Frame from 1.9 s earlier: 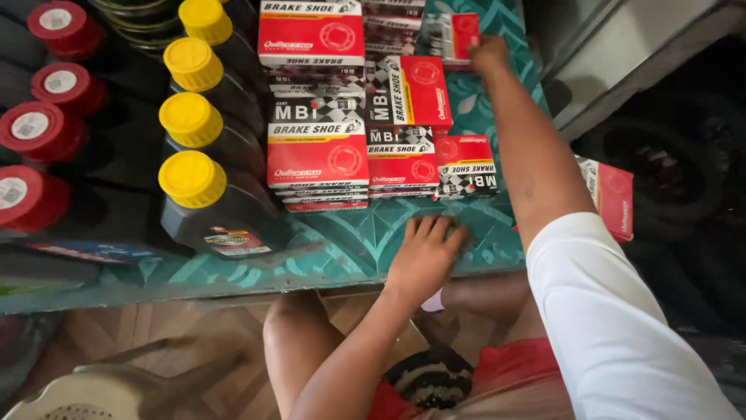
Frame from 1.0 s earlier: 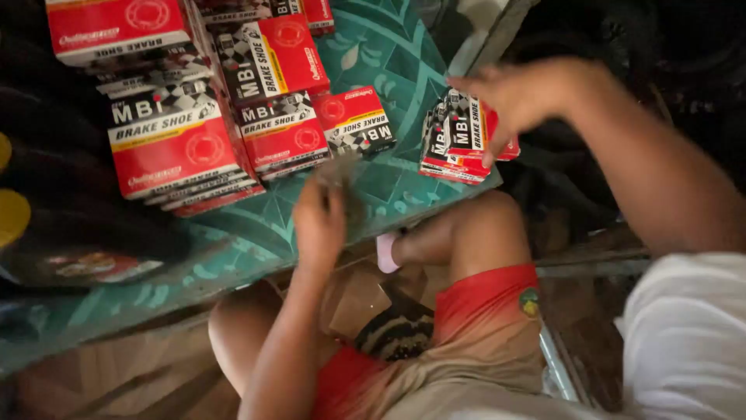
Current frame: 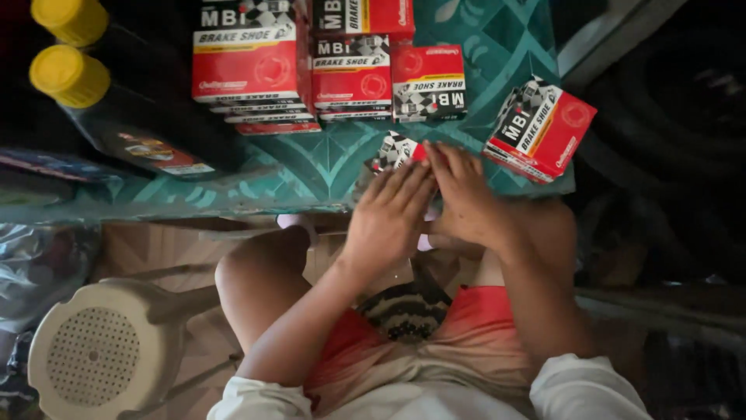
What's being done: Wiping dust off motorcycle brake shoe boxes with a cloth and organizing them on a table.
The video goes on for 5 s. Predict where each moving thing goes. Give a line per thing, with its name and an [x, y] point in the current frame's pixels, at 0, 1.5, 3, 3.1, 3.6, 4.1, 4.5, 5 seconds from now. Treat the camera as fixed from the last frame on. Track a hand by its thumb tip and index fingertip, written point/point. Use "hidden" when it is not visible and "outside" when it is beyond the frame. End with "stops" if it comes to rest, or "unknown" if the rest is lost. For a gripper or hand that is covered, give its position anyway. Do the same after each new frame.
red MBI brake shoe box: [402, 160] [379, 141] [403, 133] [418, 142] [429, 136] [397, 132] [412, 144] [467, 14]
gray wiping cloth: [368, 181] [397, 191] [366, 160] [360, 150] [402, 135] [360, 170] [378, 150] [376, 133]
left hand: [427, 203]/[435, 175] [405, 208]/[419, 155] [443, 213]/[460, 175] [449, 213]/[446, 159] [451, 218]/[420, 124] [369, 158]/[379, 150] [397, 138]/[399, 161] [374, 115]/[386, 120]
right hand: [422, 223]/[427, 144] [425, 225]/[478, 139] [497, 184]/[471, 170] [499, 183]/[467, 162] [503, 164]/[490, 138] [444, 190]/[451, 138] [413, 209]/[449, 111] [502, 85]/outside

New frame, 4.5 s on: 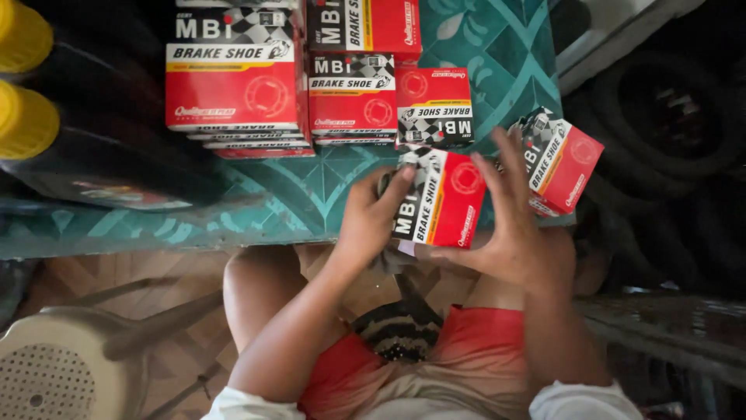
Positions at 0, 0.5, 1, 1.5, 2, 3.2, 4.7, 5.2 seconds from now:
red MBI brake shoe box: [438, 198] [515, 60] [432, 105] [435, 96] [439, 105] stops
red MBI brake shoe box: [555, 160] [555, 160] [555, 160] [555, 160] [552, 161] [434, 208] stops
gray wiping cloth: [386, 187] [383, 167] [369, 163] [386, 168] [393, 174] [405, 249] [452, 256] [434, 239]
left hand: [408, 175]/[408, 198] [383, 148]/[394, 153] [370, 154]/[378, 154] [390, 163]/[390, 155] [381, 168]/[391, 176] [374, 249]/[408, 233] [424, 250]/[422, 225] [407, 223]/[410, 216]
right hand: [424, 252]/[473, 156] [523, 125]/outside [451, 156]/[426, 70] [449, 149]/[459, 41] [539, 208]/[577, 118] [426, 256]/[432, 227] [474, 256]/[468, 237] [462, 231]/[459, 215]

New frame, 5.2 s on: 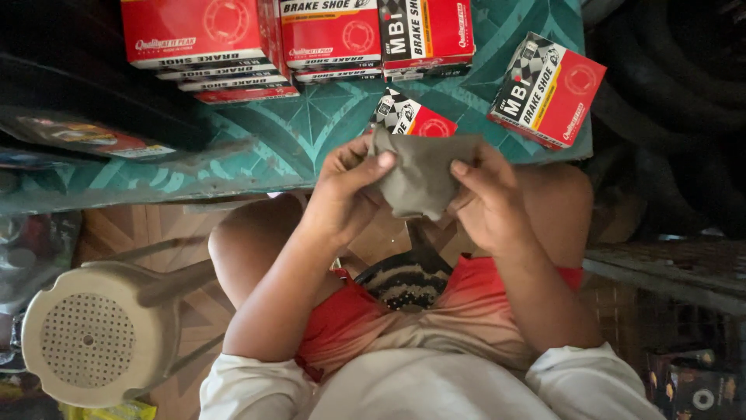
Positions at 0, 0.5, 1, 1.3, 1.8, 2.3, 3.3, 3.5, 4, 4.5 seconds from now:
red MBI brake shoe box: [410, 123] [410, 123] [413, 145] [418, 145] [403, 139] [406, 140] [451, 160] [465, 146] [440, 167] [403, 157]
gray wiping cloth: [422, 173] [376, 155] [381, 109] [388, 122] [400, 143] [398, 145] [408, 112] [405, 146] [374, 144] [345, 141]
left hand: [388, 154]/[394, 148] [377, 141]/[380, 135] [409, 136]/[421, 114] [430, 159]/[431, 115] [456, 189]/[456, 120] [432, 228]/[450, 151] [436, 156]/[416, 105] [432, 150]/[413, 113] [439, 162]/[451, 140] [388, 138]/[369, 117]
right hand: [453, 164]/[451, 147] [454, 159]/[456, 138] [410, 182]/[432, 132] [404, 202]/[444, 112] [434, 172]/[461, 115] [418, 207]/[470, 116] [444, 186]/[460, 147] [461, 176]/[469, 147] [417, 196]/[434, 157] [430, 203]/[470, 117]

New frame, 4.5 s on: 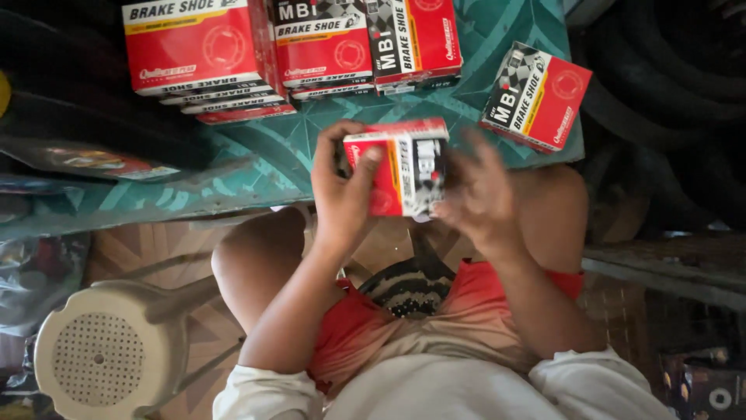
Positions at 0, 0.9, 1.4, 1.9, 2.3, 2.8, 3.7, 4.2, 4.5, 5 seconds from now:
red MBI brake shoe box: [396, 170] [436, 183] [448, 204] [439, 148] [460, 128] [419, 65] [325, 39] [322, 39] [309, 25] [311, 29]
gray wiping cloth: [342, 157] [363, 160] [376, 162] [378, 129] [402, 152] [375, 139] [332, 121] [345, 126] [341, 127] [341, 132]
left hand: [383, 152]/[363, 133] [419, 185]/[408, 145] [440, 210]/[450, 174] [436, 175]/[439, 137] [459, 202]/[442, 126] [393, 109]/[383, 81] [339, 118]/[332, 93] [353, 121]/[354, 91] [346, 123]/[337, 83] [349, 126]/[337, 84]
right hand: [427, 213]/[461, 128] [455, 180]/[462, 156] [431, 214]/[442, 173] [440, 180]/[462, 132] [453, 170]/[497, 127] [400, 127]/[394, 84] [368, 86]/[321, 68] [371, 81]/[324, 15] [353, 78]/outside [357, 84]/[311, 1]

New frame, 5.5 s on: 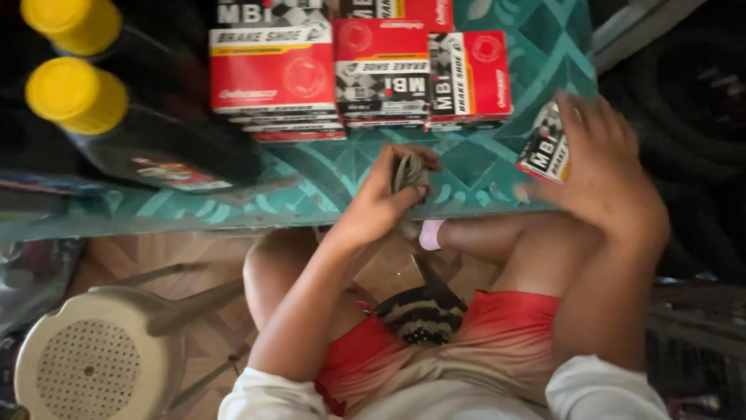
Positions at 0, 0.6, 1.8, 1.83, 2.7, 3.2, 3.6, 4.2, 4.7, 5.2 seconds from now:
red MBI brake shoe box: [556, 148] [492, 184] [466, 192] [466, 192] [455, 189] [445, 181] [442, 184] [440, 253] [480, 198] [492, 223]
gray wiping cloth: [409, 181] [443, 174] [471, 178] [473, 179] [445, 172] [482, 234] [411, 164] [443, 197] [479, 232] [524, 291]
left hand: [418, 193]/[421, 160] [444, 185]/[444, 151] [497, 234]/[468, 157] [499, 232]/[469, 154] [459, 249]/[437, 149] [466, 212]/[480, 198] [408, 190]/[407, 151] [430, 222]/[467, 179] [482, 248]/[500, 188] [511, 322]/[541, 295]
right hand: [516, 189]/[555, 89] [471, 229]/[517, 160] [481, 234]/[485, 194] [481, 232]/[485, 195] [477, 230]/[491, 188] [500, 221]/[502, 171] [447, 242]/[481, 187] [435, 292]/[455, 226] [479, 248]/[501, 212] [491, 241]/[519, 200]

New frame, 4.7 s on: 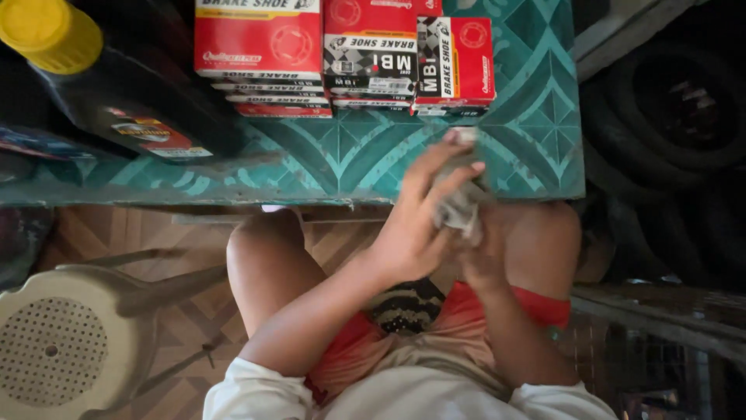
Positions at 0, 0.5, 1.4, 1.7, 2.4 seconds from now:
red MBI brake shoe box: [463, 181] [473, 205] [499, 69] [460, 39] [465, 37]
gray wiping cloth: [459, 204] [499, 265] [406, 141] [400, 130] hidden
left hand: [461, 219]/[482, 162] [486, 293]/[516, 270] [403, 161]/[409, 130] [394, 145]/[396, 120] [393, 145]/[398, 126]
right hand: [460, 234]/[483, 201] [472, 228]/[500, 189] [487, 127]/[512, 37] [469, 90]/[451, 12] [487, 108]/[526, 39]

